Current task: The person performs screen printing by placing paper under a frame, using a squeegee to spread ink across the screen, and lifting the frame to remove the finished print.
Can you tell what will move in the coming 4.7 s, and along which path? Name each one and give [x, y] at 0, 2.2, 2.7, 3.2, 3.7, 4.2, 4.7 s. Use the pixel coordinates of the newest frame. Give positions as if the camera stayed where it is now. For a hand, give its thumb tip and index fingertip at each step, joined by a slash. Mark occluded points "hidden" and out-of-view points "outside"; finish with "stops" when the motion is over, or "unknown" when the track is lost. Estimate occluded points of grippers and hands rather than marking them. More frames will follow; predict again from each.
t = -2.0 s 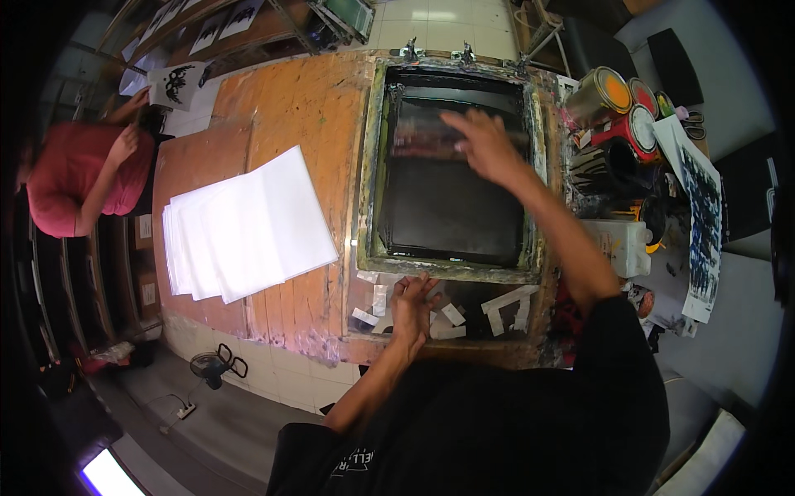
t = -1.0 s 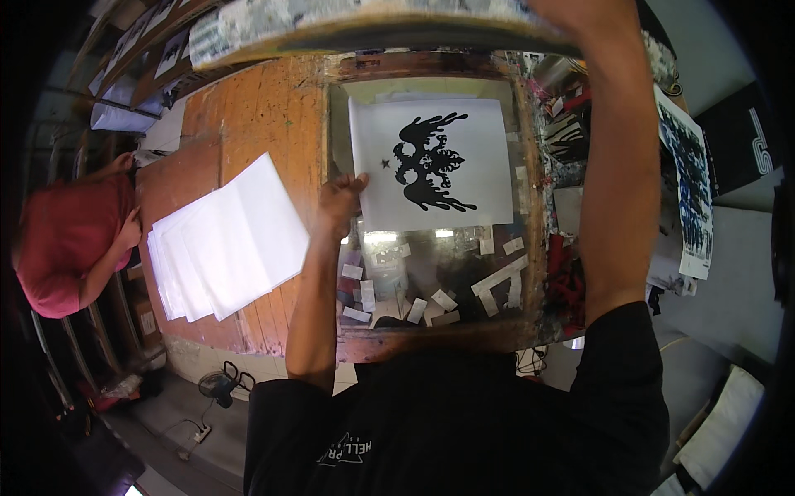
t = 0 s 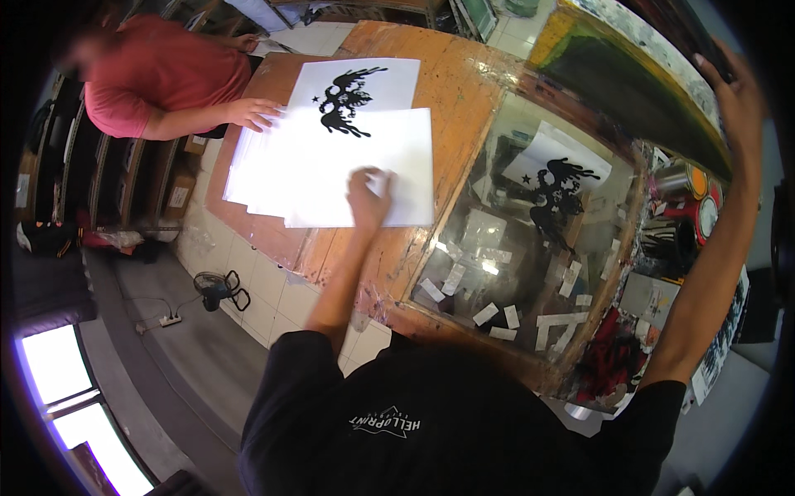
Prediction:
ink-stained wooden squeegee: [689, 31] hidden hidden hidden [591, 219] [581, 131] [535, 261]
hinged screen printing frame: [634, 81] [640, 106] [648, 105] [636, 97] [592, 189] [555, 188] [557, 189]
white paper sheet: [366, 167] [583, 209] [583, 207] [579, 207] hidden hidden hidden
left hand: [391, 177]/[376, 173] [557, 259]/[557, 228] [556, 260]/[556, 229] [555, 262]/[559, 231] [506, 270]/[514, 260] [497, 269]/[493, 273] [501, 266]/[501, 266]
right hand: [696, 58]/[702, 37] [699, 59]/[693, 43] [704, 69]/[696, 49] [696, 59]/[682, 27] [590, 235]/[597, 207] [583, 142]/[578, 122] [534, 278]/[533, 247]

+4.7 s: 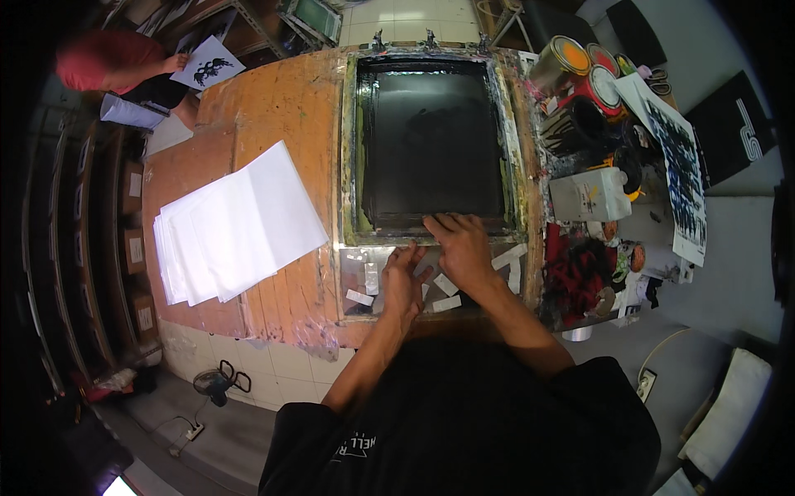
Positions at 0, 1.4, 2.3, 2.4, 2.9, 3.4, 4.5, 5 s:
ink-stained wooden squeegee: [437, 224] [430, 77] [461, 82] [441, 16] outside outside hidden hidden
hinged screen printing frame: [430, 146] [431, 147] [466, 96] [464, 67] [444, 9] [424, 5] [439, 25] [440, 26]
white paper sheet: hidden hidden [458, 176] [442, 154] [433, 140] [244, 192] [186, 79] [186, 79]
white paper sheet: hidden hidden hidden hidden hidden hidden [256, 219] [306, 203]
left hand: [410, 244]/[413, 244] [406, 254]/[404, 253] [366, 179]/[375, 179] [364, 171]/[356, 176] [354, 163]/[362, 169] [198, 216]/[191, 221] [319, 232]/[310, 234] [354, 200]/[338, 192]
right hand: [446, 240]/[428, 213] [426, 90]/[411, 57] [479, 86]/[465, 46] [478, 31]/outside outside outside outside outside

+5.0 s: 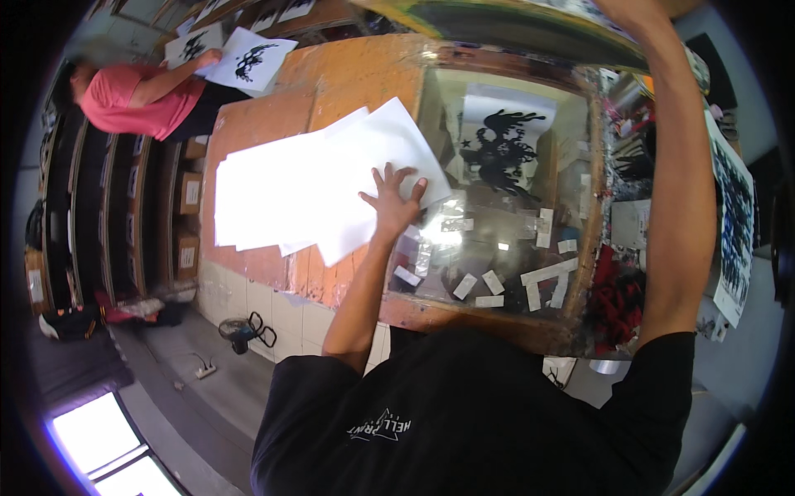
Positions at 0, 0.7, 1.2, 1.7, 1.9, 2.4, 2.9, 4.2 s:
ink-stained wooden squeegee: hidden hidden hidden hidden hidden outside [514, 96] [500, 206]
hinged screen printing frame: [522, 25] hidden hidden [511, 17] [509, 19] [532, 49] [500, 146] [501, 144]
white paper sheet: [373, 177] [502, 141] [501, 155] [501, 156] [500, 155] [505, 149] stops
left hand: [420, 182]/[406, 172] [546, 195]/[538, 160] [528, 211]/[513, 177] [529, 211]/[516, 178] [529, 211]/[517, 178] [523, 202]/[506, 163] [459, 235]/[466, 238] [459, 231]/[464, 228]

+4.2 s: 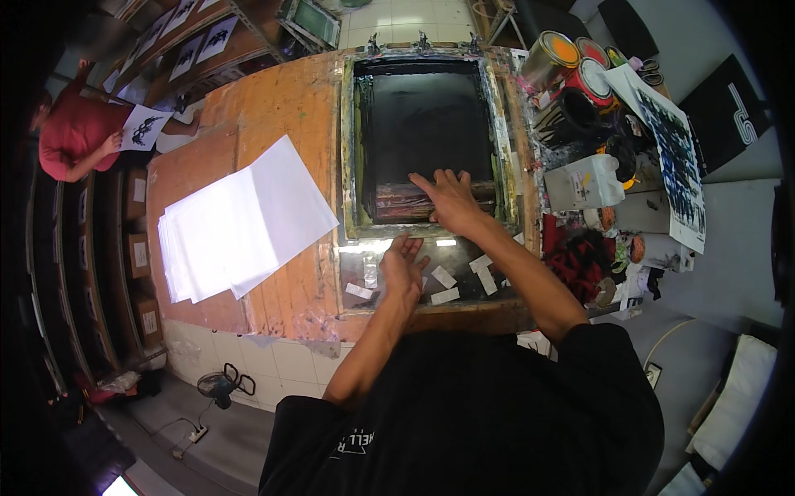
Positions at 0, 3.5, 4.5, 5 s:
ink-stained wooden squeegee: [435, 202] outside hidden hidden
hinged screen printing frame: [425, 143] [434, 6] hidden hidden
white paper sheet: hidden [266, 216] [429, 146] [430, 152]
left hand: [400, 235]/[404, 231] [326, 214]/[322, 218] [473, 184]/[459, 152] [468, 198]/[451, 168]
right hand: [436, 211]/[414, 174] outside unknown

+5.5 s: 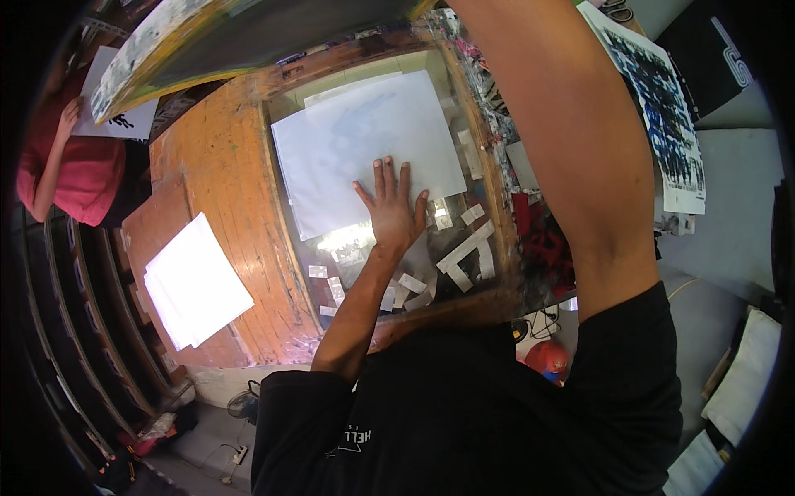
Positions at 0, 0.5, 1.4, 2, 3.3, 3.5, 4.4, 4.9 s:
ink-stained wooden squeegee: hidden [300, 88] [360, 144] [383, 198] [350, 93] [370, 163] [313, 8] outside
hinged screen printing frame: [261, 35] [309, 121] [356, 143] [364, 140] [363, 142] [363, 141] [262, 30] outside
white paper sheet: [369, 154] [356, 195] hidden hidden hidden hidden [358, 150] [260, 184]
left hand: [423, 193]/[405, 164] [362, 233]/[338, 198] [368, 255]/[368, 255] [362, 248]/[370, 238] [366, 259]/[366, 259] [362, 260]/[364, 256] [315, 182]/[320, 185] [216, 227]/[222, 235]
right hand: outside [324, 89]/[282, 49] [373, 157]/[347, 142] [388, 206]/[358, 173] [358, 100]/[332, 76] [382, 166]/[356, 150] outside unknown

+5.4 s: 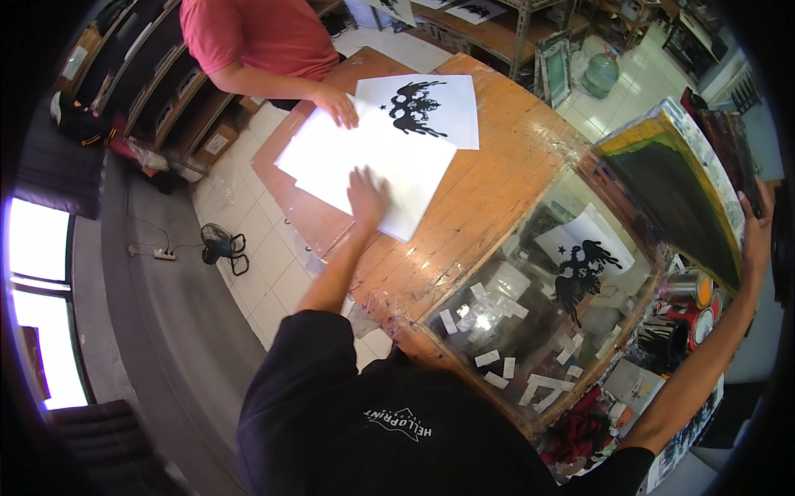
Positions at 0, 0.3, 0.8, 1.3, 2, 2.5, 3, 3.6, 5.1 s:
ink-stained wooden squeegee: [727, 149] [725, 146] [729, 159] [726, 163] [717, 170] [726, 166] [717, 168] [711, 168] hidden
hinged screen printing frame: [677, 192] [674, 189] [676, 193] [687, 209] [690, 216] [682, 202] [678, 205] [686, 211] hidden
white paper sheet: [379, 171] [386, 172] [400, 178] [413, 174] [428, 167] [463, 200] [460, 198] [454, 194] [578, 270]
left hand: [388, 182]/[368, 167] [449, 239]/[431, 215] [406, 214]/[402, 193] [353, 192]/[333, 200] [403, 195]/[392, 189] [465, 240]/[456, 229] [484, 259]/[478, 246] [472, 242]/[466, 237] [565, 324]/[575, 298]
right hand: [745, 196]/[755, 179] [744, 192]/[752, 174] [740, 198]/[749, 178] [731, 203]/[744, 182] [723, 206]/[734, 184] [729, 196]/[740, 178] [723, 206]/[737, 184] [717, 206]/[729, 184] unknown

